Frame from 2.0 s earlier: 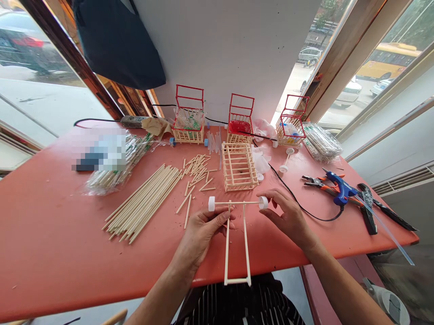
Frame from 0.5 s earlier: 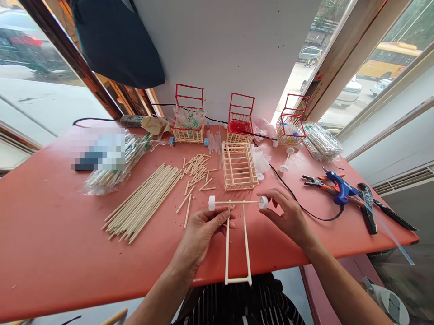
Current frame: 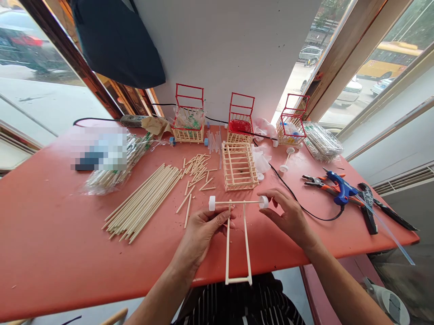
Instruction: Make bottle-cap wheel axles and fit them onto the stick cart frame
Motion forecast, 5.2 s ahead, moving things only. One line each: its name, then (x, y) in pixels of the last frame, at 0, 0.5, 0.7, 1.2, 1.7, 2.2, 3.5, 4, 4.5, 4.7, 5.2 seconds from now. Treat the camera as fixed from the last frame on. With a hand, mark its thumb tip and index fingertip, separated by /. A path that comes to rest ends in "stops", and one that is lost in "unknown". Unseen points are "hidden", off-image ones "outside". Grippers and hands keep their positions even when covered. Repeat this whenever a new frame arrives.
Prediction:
U-shaped wooden stick frame: (237, 244) (237, 244) (238, 244) (238, 244) (238, 244) (238, 243) (238, 242) (239, 241) (242, 237) (242, 228) (243, 200)
stick axle with white bottle-cap wheels: (238, 202) (238, 202) (238, 202) (238, 202) (238, 202) (239, 202) (238, 201) (240, 201) (241, 196) (241, 188) (243, 166)
left hand: (234, 212)/(231, 211) (234, 211)/(232, 210) (234, 211)/(232, 210) (233, 212)/(231, 210) (234, 211)/(232, 210) (235, 211)/(232, 210) (235, 211)/(231, 210) (236, 210)/(233, 209) (239, 206)/(235, 204) (240, 196)/(235, 196) (241, 170)/(236, 173)
right hand: (260, 207)/(258, 196) (260, 206)/(258, 195) (260, 206)/(258, 194) (260, 207)/(259, 193) (260, 207)/(259, 195) (260, 207)/(259, 195) (261, 207)/(259, 194) (262, 206)/(260, 194) (264, 201)/(262, 188) (265, 192)/(263, 180) (265, 172)/(266, 159)

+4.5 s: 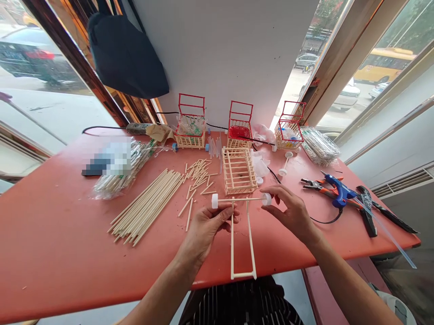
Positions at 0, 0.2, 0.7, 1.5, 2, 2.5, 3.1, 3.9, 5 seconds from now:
U-shaped wooden stick frame: (241, 239) (241, 230) (242, 203) (240, 205) stops
stick axle with white bottle-cap wheels: (241, 200) (240, 191) (242, 171) (239, 177) stops
left hand: (238, 209)/(235, 207) (238, 199)/(234, 199) (239, 175)/(235, 177) (237, 181)/(232, 183) stops
right hand: (262, 204)/(260, 192) (263, 196)/(261, 184) (263, 176)/(263, 163) (261, 180)/(260, 169) stops

